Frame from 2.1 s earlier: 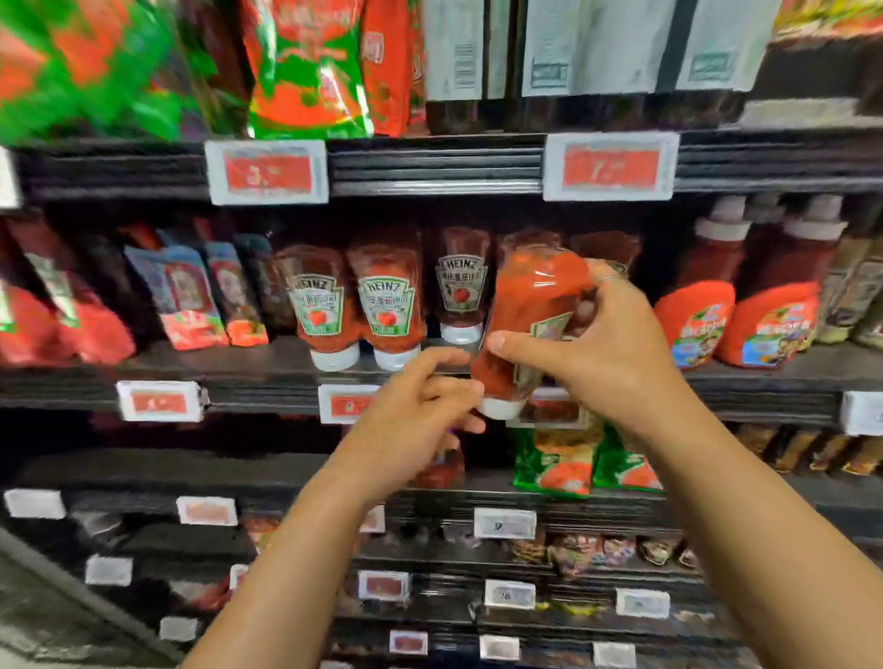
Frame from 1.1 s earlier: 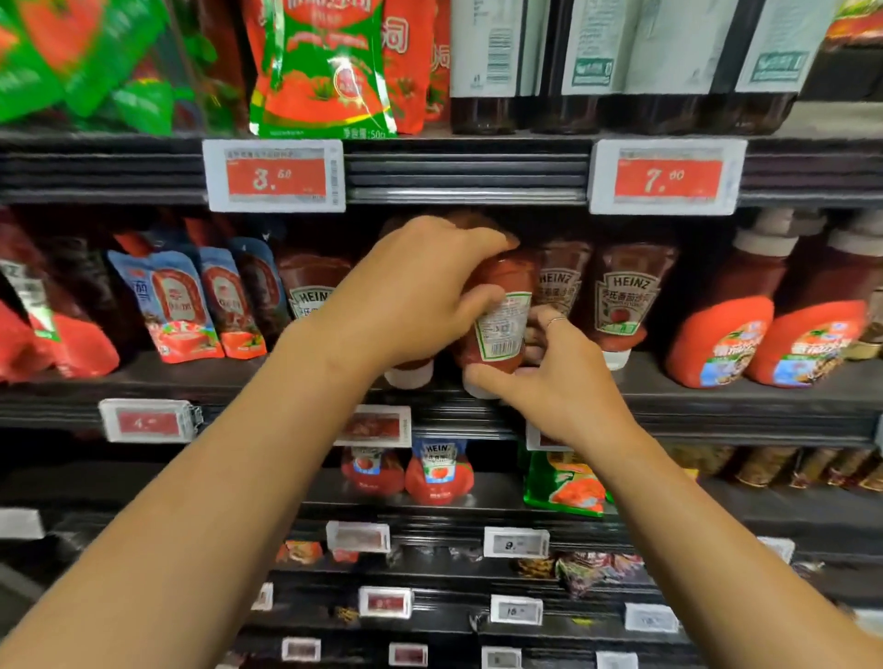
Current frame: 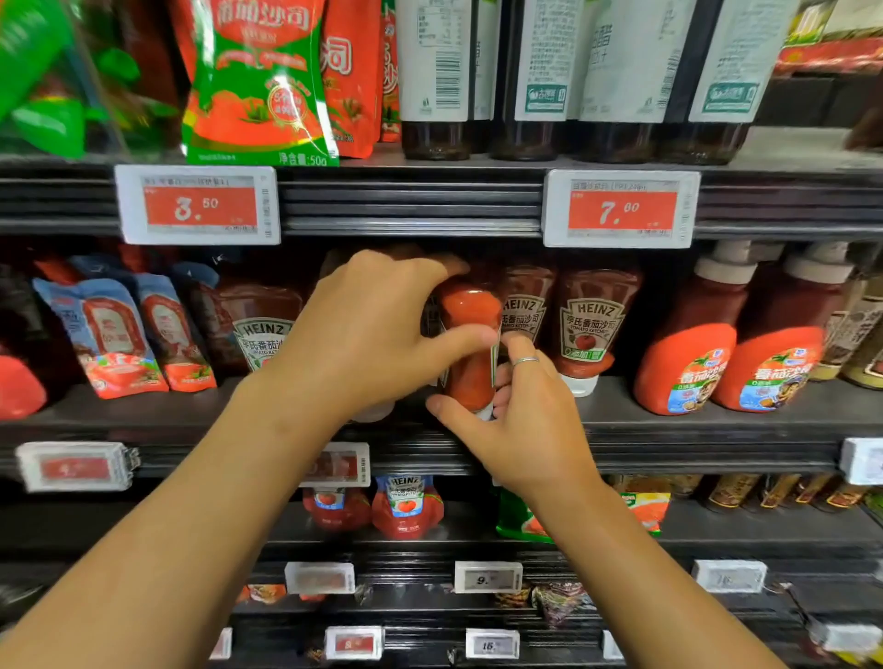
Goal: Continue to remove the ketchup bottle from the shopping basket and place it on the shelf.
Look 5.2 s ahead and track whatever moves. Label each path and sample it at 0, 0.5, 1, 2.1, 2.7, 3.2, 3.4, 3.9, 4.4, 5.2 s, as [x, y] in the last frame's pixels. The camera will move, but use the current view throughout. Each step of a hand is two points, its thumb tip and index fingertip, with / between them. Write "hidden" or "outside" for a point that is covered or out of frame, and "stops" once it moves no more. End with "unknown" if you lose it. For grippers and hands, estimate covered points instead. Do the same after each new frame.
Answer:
Heinz ketchup bottle: [470, 345] [468, 342] [455, 350] [461, 346] [511, 350] stops
Heinz ketchup bottle: [375, 408] [375, 408] [375, 408] [374, 344] [425, 347] stops
Heinz ketchup bottle: [262, 328] [262, 328] [262, 328] [287, 341] [341, 343] stops
Heinz ketchup bottle: hidden hidden hidden hidden [275, 302] [275, 302] [275, 302] [282, 309] [267, 331] [264, 338]
Heinz ketchup bottle: [590, 327] [590, 327] [590, 327] [590, 327] [590, 327] [590, 327] [590, 327] [596, 320] [601, 342] [593, 351]
left hand: [507, 325]/[471, 262] [500, 325]/[479, 260] [443, 314]/[442, 284] [402, 381]/[259, 314] [442, 387]/[311, 316] [376, 370]/[331, 342] [362, 362]/[313, 342] [304, 348]/[300, 310] [291, 349]/[274, 341] [334, 361]/[264, 321]
right hand: [431, 401]/[483, 345] [435, 404]/[484, 355] [445, 393]/[476, 343] [436, 391]/[481, 337] [483, 397]/[518, 354] [482, 399]/[518, 352] [493, 397]/[531, 352] [549, 344]/[644, 283] [551, 360]/[640, 309] [516, 387]/[597, 327]

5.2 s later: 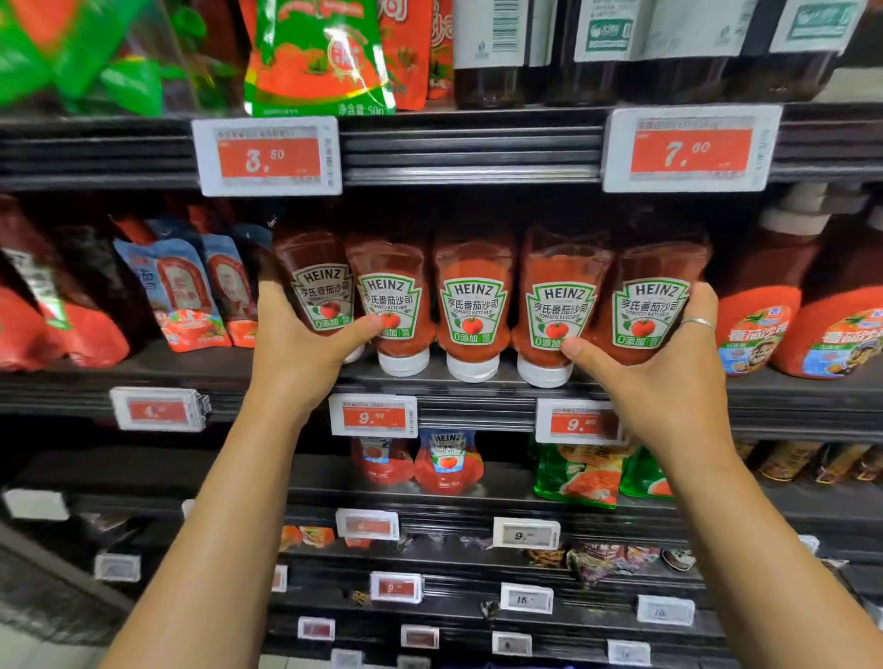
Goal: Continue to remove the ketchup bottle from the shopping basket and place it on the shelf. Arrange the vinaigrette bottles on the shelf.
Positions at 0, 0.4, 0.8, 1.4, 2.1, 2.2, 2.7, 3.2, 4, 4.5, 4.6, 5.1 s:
Heinz ketchup bottle: [648, 306] [657, 308] [646, 311] [646, 310] [634, 324] stops
green-capped vinaigrette bottle: [491, 44] [491, 44] [491, 44] [491, 44] [491, 44] [491, 44] [491, 44] [491, 44] outside outside stops
left hand: [384, 317]/[319, 278] [330, 315]/[312, 289] [334, 317]/[318, 293] [346, 321]/[323, 297] [330, 401]/[299, 362] [336, 409]/[317, 374] [357, 380]/[364, 354] [371, 101]/outside outside outside outside outside
right hand: [564, 345]/[651, 285] [598, 337]/[659, 306] [592, 341]/[647, 303] [595, 346]/[641, 306] [650, 428]/[678, 356] [646, 428]/[675, 357] [606, 390]/[608, 335] [588, 228]/[582, 170] outside outside outside outside

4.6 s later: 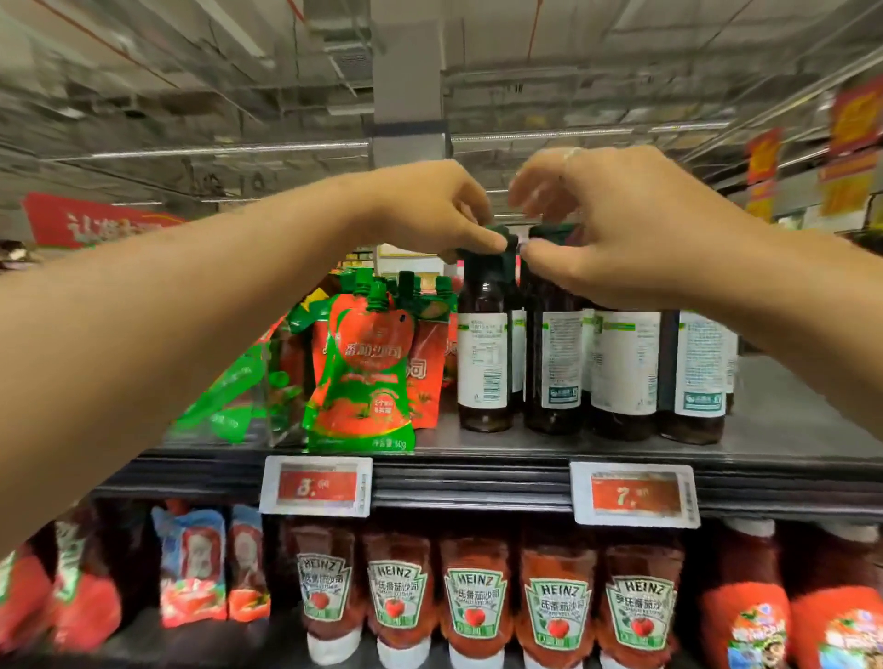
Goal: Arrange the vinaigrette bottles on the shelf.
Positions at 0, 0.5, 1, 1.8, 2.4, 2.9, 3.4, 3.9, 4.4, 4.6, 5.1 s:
left hand: [504, 244]/[489, 240] [490, 277]/[500, 246] [485, 281]/[488, 253] [475, 250]/[508, 242] [473, 251]/[509, 239] [503, 256]/[495, 238] [509, 243]/[503, 238] [509, 243]/[504, 234] [486, 253]/[512, 228] [500, 249]/[501, 229] [486, 272]/[505, 229]
right hand: [524, 241]/[507, 204] [485, 257]/[441, 243] [448, 240]/[455, 228] [467, 396]/[493, 368] [446, 381]/[499, 339] [428, 373]/[499, 335] [446, 373]/[497, 344] [432, 394]/[490, 356] [424, 384]/[490, 365] [425, 394]/[489, 368] [420, 392]/[495, 342]

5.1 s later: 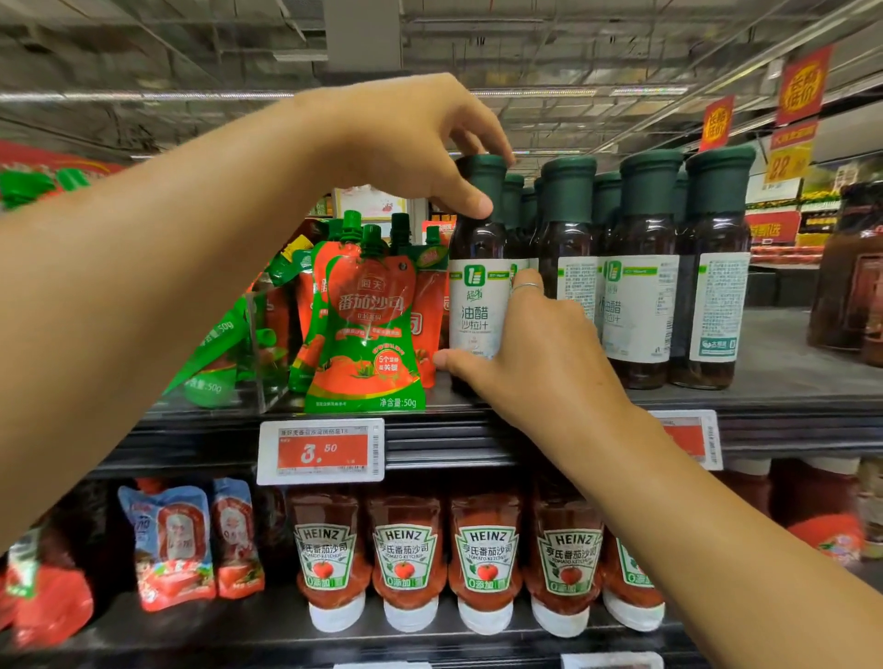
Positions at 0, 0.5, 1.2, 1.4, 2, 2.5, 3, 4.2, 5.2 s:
green-capped vinaigrette bottle: [568, 269] [568, 269] [568, 269] [568, 269] [579, 274] [571, 278] [568, 277] [559, 278] [553, 278]
left hand: [501, 209]/[520, 163] [515, 205]/[517, 147] [519, 222]/[505, 175] [525, 211]/[508, 151] [563, 190]/[622, 165] [634, 158]/[564, 167] [586, 182]/[608, 154] [566, 192]/[597, 150] [529, 270]/[472, 199]
right hand: [428, 346]/[505, 292] [491, 320]/[524, 293] [489, 339]/[513, 295] [511, 340]/[521, 290] [576, 308]/[594, 277] [511, 330]/[592, 293] [510, 350]/[584, 324] [523, 341]/[584, 322] [520, 328]/[588, 252]

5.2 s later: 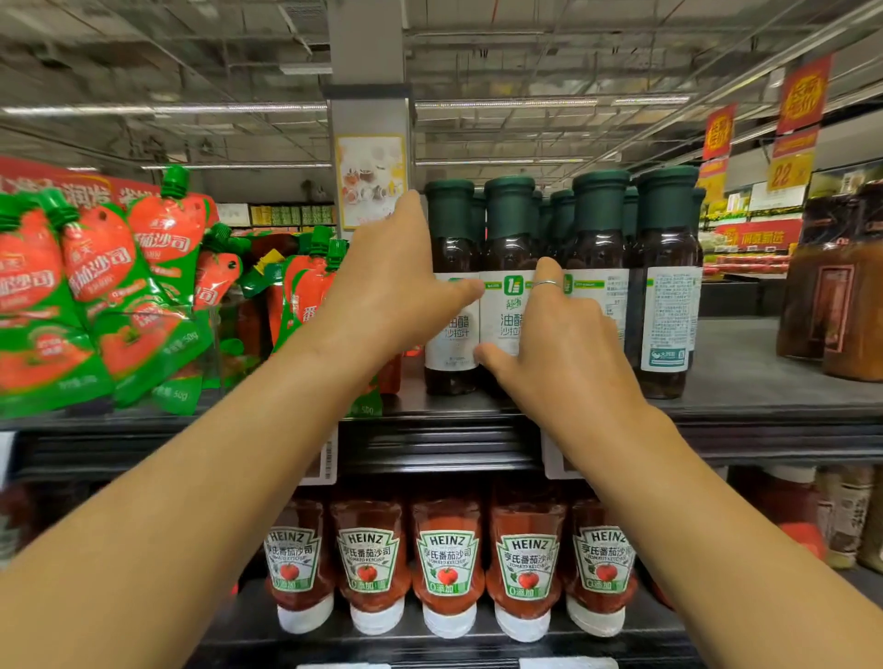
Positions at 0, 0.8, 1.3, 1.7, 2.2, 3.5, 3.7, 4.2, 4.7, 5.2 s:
left hand: [483, 283]/[431, 215] [484, 236]/[456, 214] [765, 156]/[756, 83] [675, 192]/[700, 168] [662, 199]/[713, 173] [725, 182]/[629, 189] [711, 201]/[712, 179] [688, 203]/[708, 189] [704, 196]/[686, 182] [671, 204]/[651, 191]
right hand: [479, 338]/[543, 265] [530, 340]/[547, 305] [655, 321]/[697, 282] [623, 335]/[670, 292] [655, 345]/[636, 306] [650, 357]/[665, 324] [631, 369]/[645, 320] [642, 363]/[651, 323] [635, 368]/[644, 331] [659, 364]/[667, 338]

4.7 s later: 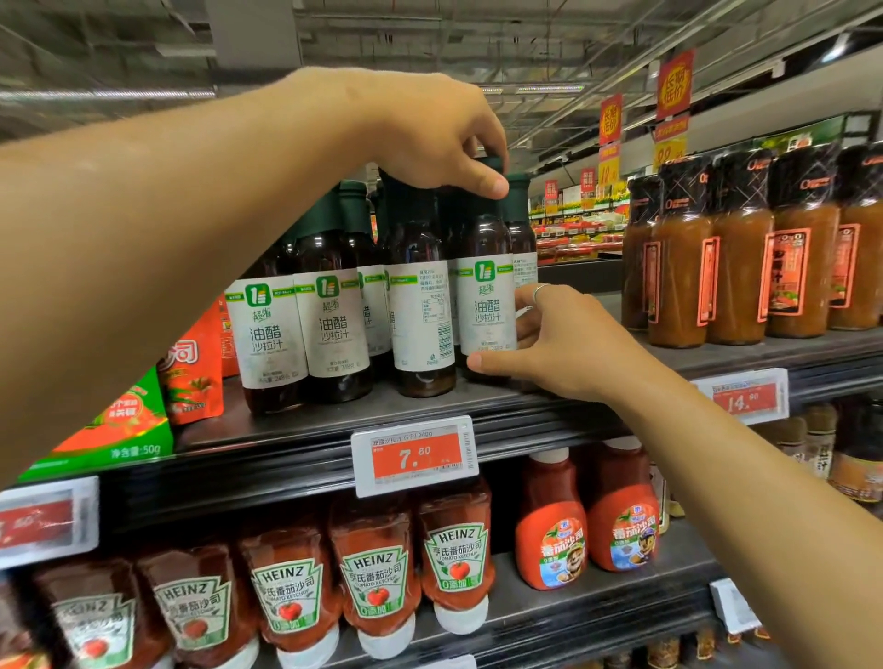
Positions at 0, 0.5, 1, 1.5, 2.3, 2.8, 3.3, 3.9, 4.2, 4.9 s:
green-capped vinaigrette bottle: [266, 316] [266, 316] [266, 316] [266, 316] [266, 316] [266, 316] [257, 296] [253, 297] [270, 372] [270, 372]
green-capped vinaigrette bottle: [419, 290] [419, 290] [415, 285] [414, 282] [408, 284] [410, 283] [404, 284] [387, 284] stops
green-capped vinaigrette bottle: [484, 277] [508, 272] [497, 262] [497, 262] [497, 262] [497, 262] [497, 262] [497, 262] [497, 262] [507, 272]
left hand: [510, 182]/[504, 168] [473, 191]/[462, 179] [418, 195]/[451, 160] [406, 223]/[455, 178] [427, 216]/[455, 161] [345, 170]/[312, 62] [300, 354]/[251, 296] [291, 366]/[242, 305] [370, 220]/[352, 141] [413, 261]/[390, 141]
right hand: [467, 362]/[482, 321] [493, 354]/[504, 326] [449, 298]/[486, 244] [372, 351]/[438, 286] [375, 353]/[417, 314] [385, 363]/[421, 324] [384, 362]/[410, 326] [372, 359]/[407, 320] [499, 272]/[543, 238] [488, 324]/[519, 273]

